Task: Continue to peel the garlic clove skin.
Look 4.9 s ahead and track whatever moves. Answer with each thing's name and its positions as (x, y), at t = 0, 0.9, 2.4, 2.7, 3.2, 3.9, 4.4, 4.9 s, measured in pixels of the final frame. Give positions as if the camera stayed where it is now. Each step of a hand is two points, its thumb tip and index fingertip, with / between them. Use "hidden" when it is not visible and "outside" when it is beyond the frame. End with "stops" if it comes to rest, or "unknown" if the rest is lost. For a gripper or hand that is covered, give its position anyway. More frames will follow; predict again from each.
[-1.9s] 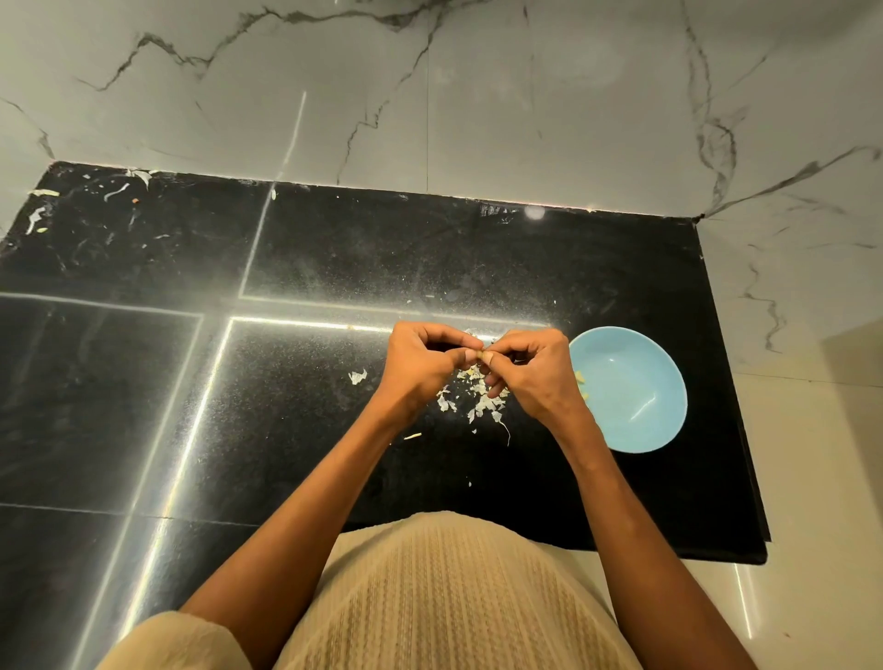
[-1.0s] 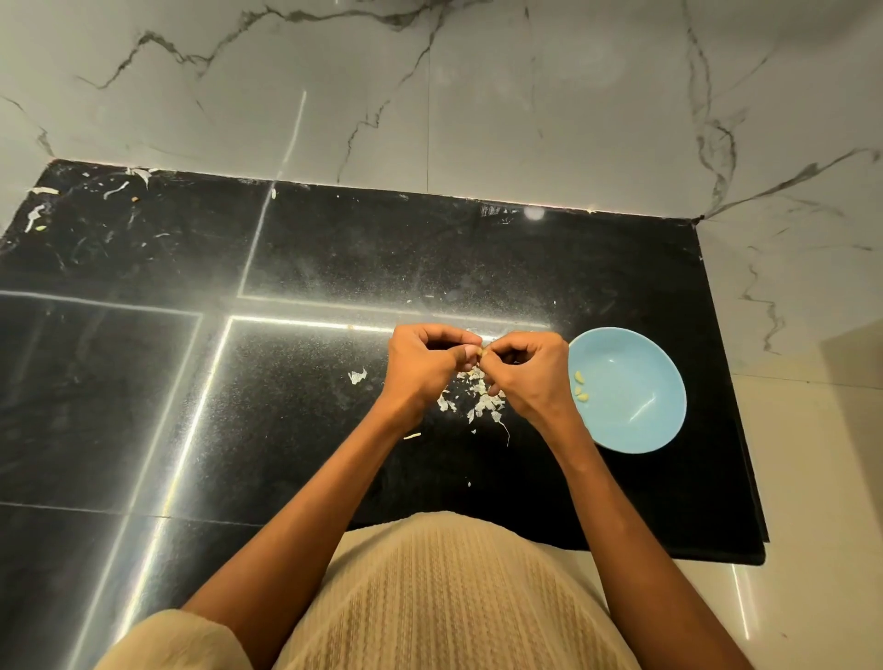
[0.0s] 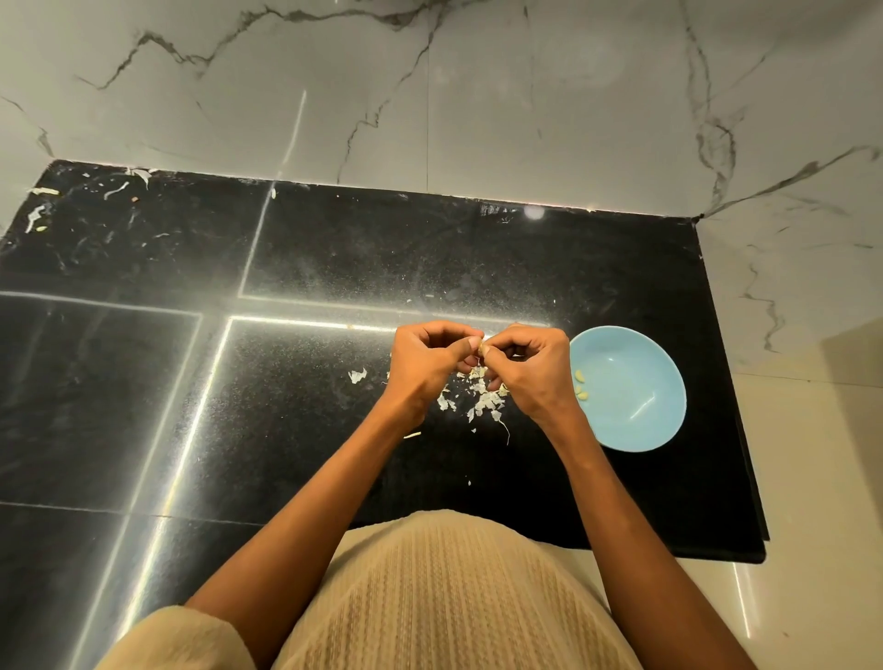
garlic clove: (480, 349) (463, 332) (479, 342) (477, 345) (479, 345) (514, 344) (594, 390) (591, 387)
left hand: (474, 342)/(478, 340) (458, 334)/(462, 328) (469, 346)/(475, 338) (468, 347)/(473, 338) (471, 345)/(469, 338) (481, 355)/(484, 346) (540, 382)/(553, 376) (518, 383)/(529, 376)
right hand: (482, 343)/(477, 348) (488, 341)/(487, 347) (483, 341)/(479, 337) (483, 342)/(480, 341) (480, 343)/(482, 344) (514, 346)/(514, 346) (595, 382)/(593, 385) (551, 381)/(545, 377)

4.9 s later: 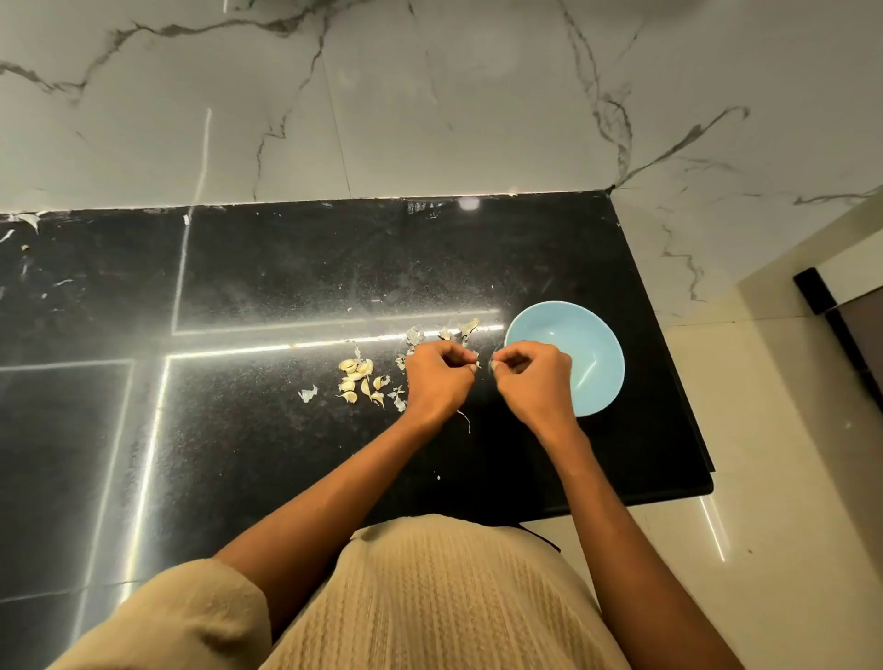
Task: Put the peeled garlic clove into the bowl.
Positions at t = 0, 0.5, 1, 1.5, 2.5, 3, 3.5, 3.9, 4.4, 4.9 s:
garlic clove: hidden hidden hidden (366, 386) (393, 367) (409, 345) (414, 336) (416, 331) stops
left hand: (468, 371)/(477, 363) (411, 373)/(427, 358) (364, 378)/(370, 366) (351, 398)/(353, 383) (391, 367)/(391, 361) (403, 344)/(404, 346) (412, 344)/(420, 338) (420, 341)/(422, 346) (425, 342)/(420, 338) (422, 347)/(422, 334)
right hand: (499, 364)/(492, 360) (461, 373)/(448, 364) (425, 382)/(403, 366) (376, 399)/(378, 395) (398, 370)/(390, 361) (417, 340)/(407, 334) (408, 338)/(419, 332) (410, 340)/(420, 339) (408, 332)/(421, 339) (415, 324)/(424, 335)

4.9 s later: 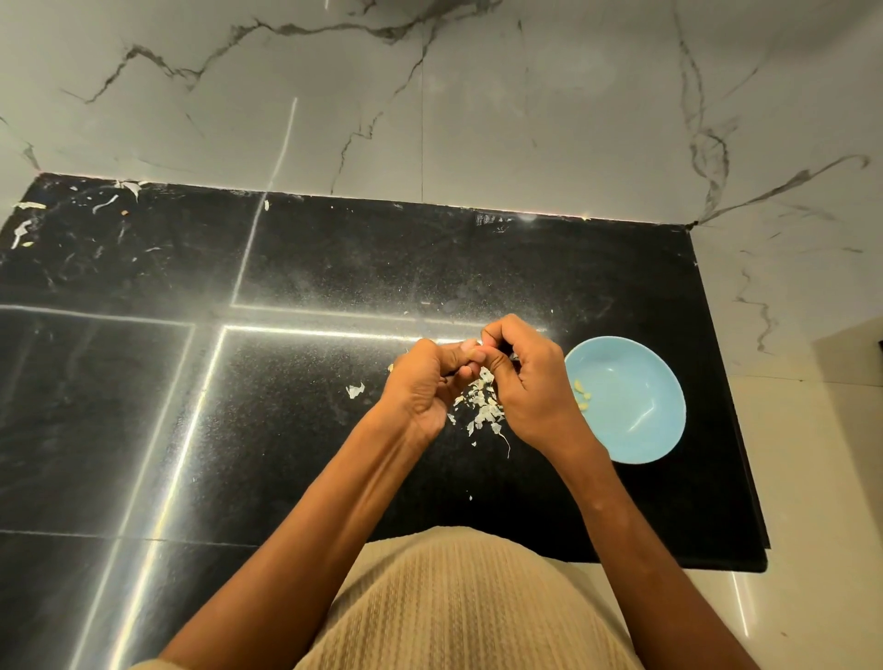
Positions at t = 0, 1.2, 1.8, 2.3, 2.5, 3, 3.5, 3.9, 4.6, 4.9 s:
left hand: (480, 367)/(482, 355) (473, 333)/(473, 334) (477, 340)/(477, 344) (478, 339)/(481, 335) (466, 338)/(468, 329) (475, 338)/(483, 336) (467, 337)/(479, 335) (463, 336)/(474, 332) (474, 347)/(477, 348) (474, 351)/(481, 354)
right hand: (478, 343)/(485, 356) (488, 344)/(479, 338) (484, 351)/(480, 349) (490, 345)/(490, 345) (499, 341)/(499, 341) (494, 345)/(491, 345) (505, 347)/(502, 345) (490, 353)/(487, 354) (486, 352)/(480, 351) (488, 362)/(476, 358)

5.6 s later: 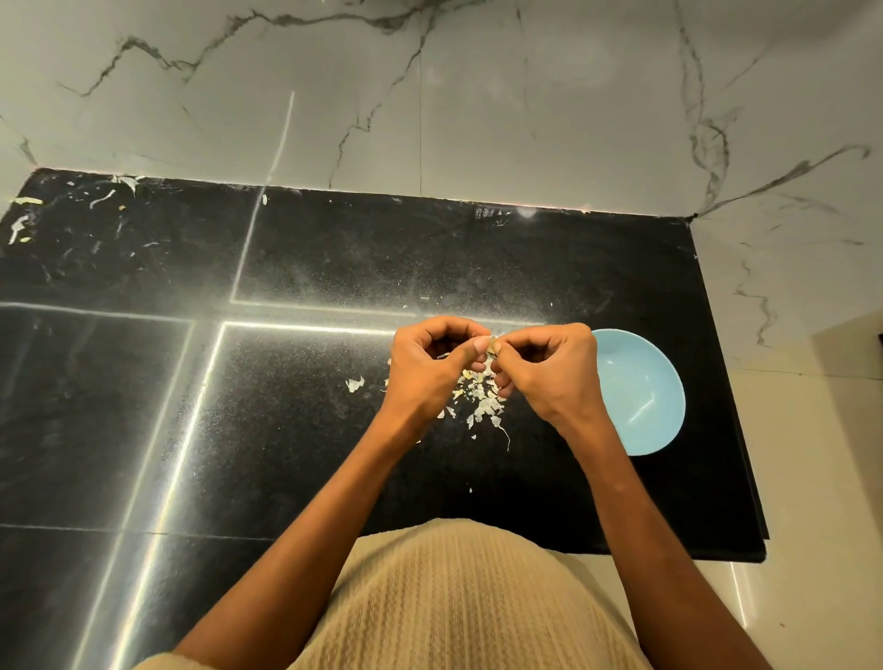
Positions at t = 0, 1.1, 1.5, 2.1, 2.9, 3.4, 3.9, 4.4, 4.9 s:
garlic clove: (493, 344) (484, 342) (484, 342) (488, 340) (465, 333) (461, 337) (472, 348) (477, 354) (476, 356)
left hand: (482, 341)/(480, 338) (473, 336)/(475, 332) (475, 339)/(474, 327) (477, 336)/(483, 334) (457, 328)/(466, 328) (455, 334)/(465, 329) (470, 339)/(475, 342) (478, 347)/(479, 349) (472, 355)/(470, 346)
right hand: (491, 339)/(490, 346) (491, 343)/(485, 343) (496, 345)/(489, 345) (496, 344)/(489, 340) (508, 344)/(500, 343) (490, 355)/(490, 355) (479, 345)/(477, 340) (497, 339)/(489, 346) (501, 353)/(488, 359)

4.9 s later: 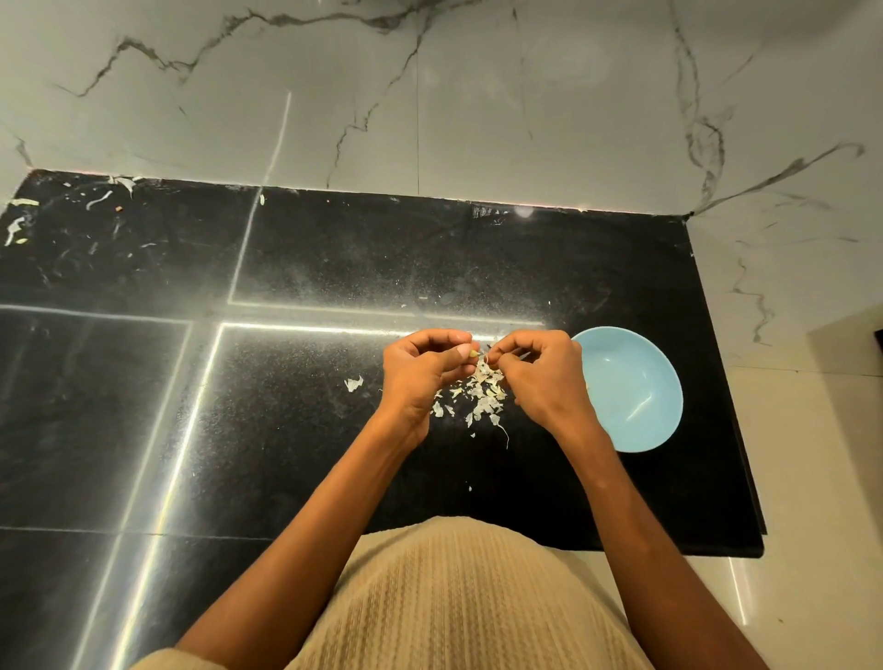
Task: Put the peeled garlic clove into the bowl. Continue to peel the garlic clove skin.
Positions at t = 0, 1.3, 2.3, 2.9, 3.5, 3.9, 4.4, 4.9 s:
garlic clove: (475, 354) (505, 357) (539, 370) (589, 390) hidden hidden hidden hidden
left hand: (470, 353)/(469, 344) (501, 362)/(499, 350) (505, 378)/(500, 361) (522, 400)/(538, 390) (476, 397)/(497, 387) (439, 410)/(446, 381) (406, 417)/(421, 385) (379, 418)/(392, 397)
right hand: (499, 351)/(486, 357) (508, 356)/(512, 358) (542, 369)/(542, 364) (587, 395)/(592, 380) (527, 384)/(512, 373) (478, 394)/(456, 370) (450, 385)/(435, 376) (422, 385)/(412, 372)

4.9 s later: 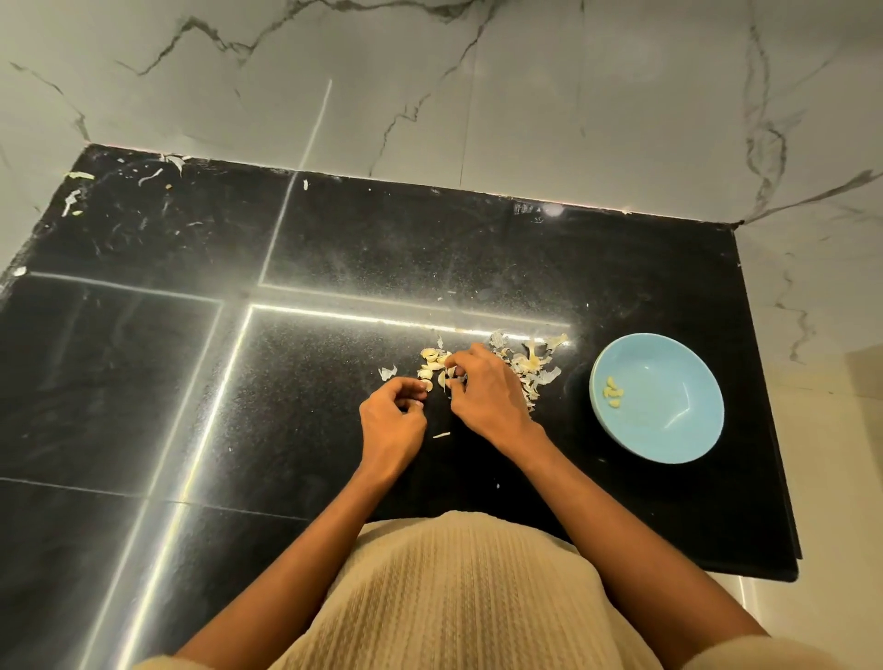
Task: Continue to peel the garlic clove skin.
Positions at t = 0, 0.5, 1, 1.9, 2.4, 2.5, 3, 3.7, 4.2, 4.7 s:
garlic clove: (444, 359) (446, 360) (473, 364) (494, 359) (494, 359) (493, 359) (493, 360) (504, 355) (505, 346) (475, 332)
left hand: (411, 409)/(425, 389) (416, 407)/(428, 387) (466, 370)/(467, 361) (488, 357)/(491, 351) (489, 358)/(492, 352) (489, 358)/(493, 352) (489, 355)/(493, 347) (497, 349)/(496, 335) (501, 349)/(509, 339) (472, 335)/(482, 328)
right hand: (456, 379)/(447, 365) (450, 395)/(444, 387) (473, 371)/(475, 357) (505, 359)/(496, 351) (500, 358)/(494, 353) (499, 359)/(494, 353) (501, 359)/(493, 352) (509, 352)/(506, 357) (516, 348)/(512, 351) (540, 346)/(536, 348)

